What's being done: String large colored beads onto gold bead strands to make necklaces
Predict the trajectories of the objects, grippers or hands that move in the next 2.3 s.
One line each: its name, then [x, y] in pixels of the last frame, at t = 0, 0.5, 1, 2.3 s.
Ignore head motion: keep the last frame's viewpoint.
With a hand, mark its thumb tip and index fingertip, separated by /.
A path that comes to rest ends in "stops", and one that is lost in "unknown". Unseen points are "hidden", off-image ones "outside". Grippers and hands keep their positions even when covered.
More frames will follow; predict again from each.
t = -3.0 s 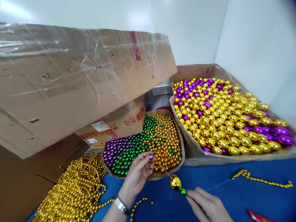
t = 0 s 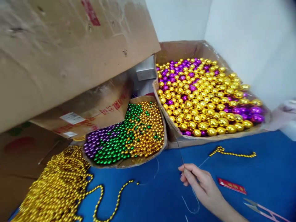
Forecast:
long beading needle: [182, 157] [166, 176] [137, 204] outside
right hand: [186, 173]/[179, 172] [172, 196]/[166, 192] outside/[147, 221] outside

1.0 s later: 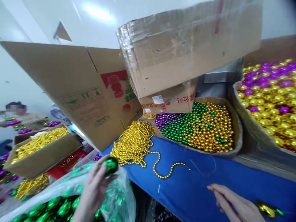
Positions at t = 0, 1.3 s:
long beading needle: [200, 171] [188, 181]
right hand: [218, 201]/[209, 187] [212, 204]/[203, 198]

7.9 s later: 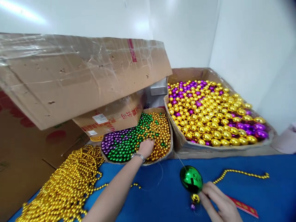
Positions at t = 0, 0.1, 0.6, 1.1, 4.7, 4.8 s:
long beading needle: [182, 162] [179, 163] [162, 172] [159, 176] [166, 171] [164, 174]
large green bead: [191, 179] [189, 178] [173, 187] [170, 190] [180, 190] [177, 193]
small gold bead: hidden hidden [151, 162] [149, 167] [171, 177] [169, 180]
left hand: [156, 145]/[155, 144] [158, 144]/[157, 144] [149, 160]/[151, 159] [148, 166]/[151, 163] [166, 203]/[163, 193] [164, 196]/[161, 185]
right hand: [200, 197]/[199, 201] [199, 197]/[198, 201] [187, 205]/[182, 206] [184, 206]/[181, 212] [194, 207]/[189, 212] [192, 209]/[187, 214]

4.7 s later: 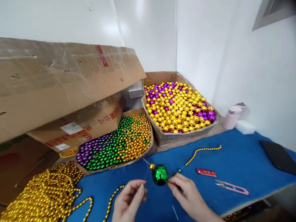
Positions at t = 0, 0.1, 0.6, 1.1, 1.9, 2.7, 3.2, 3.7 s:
long beading needle: [148, 163] [146, 166] [160, 194] [139, 198] hidden [172, 193] [253, 124] [270, 159]
large green bead: [160, 175] [158, 178] [152, 192] [152, 201] [153, 201] [162, 198] [161, 174] [154, 166]
small gold bead: [152, 166] [150, 170] [143, 188] [143, 199] hidden [165, 198] [161, 178] hidden
left hand: [146, 185]/[145, 180] [145, 181]/[143, 175] [139, 187]/[140, 185] [137, 196]/[138, 194] [147, 205]/[150, 196] [168, 204]/[168, 190] [161, 180]/[162, 168] [155, 180]/[158, 170]
right hand: [171, 184]/[168, 190] [170, 186]/[167, 192] [165, 197]/[162, 200] [166, 202]/[161, 200] [156, 200]/[148, 197] [169, 180]/[165, 183] [241, 152]/[231, 151] [256, 165]/[252, 159]

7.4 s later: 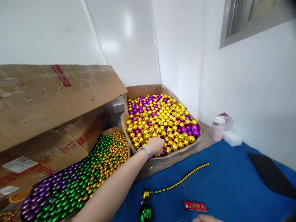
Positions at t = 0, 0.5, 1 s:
large purple bead: hidden [163, 145] [132, 188]
left hand: [165, 150]/[162, 148] [165, 147]/[163, 144] [128, 186]/[133, 176]

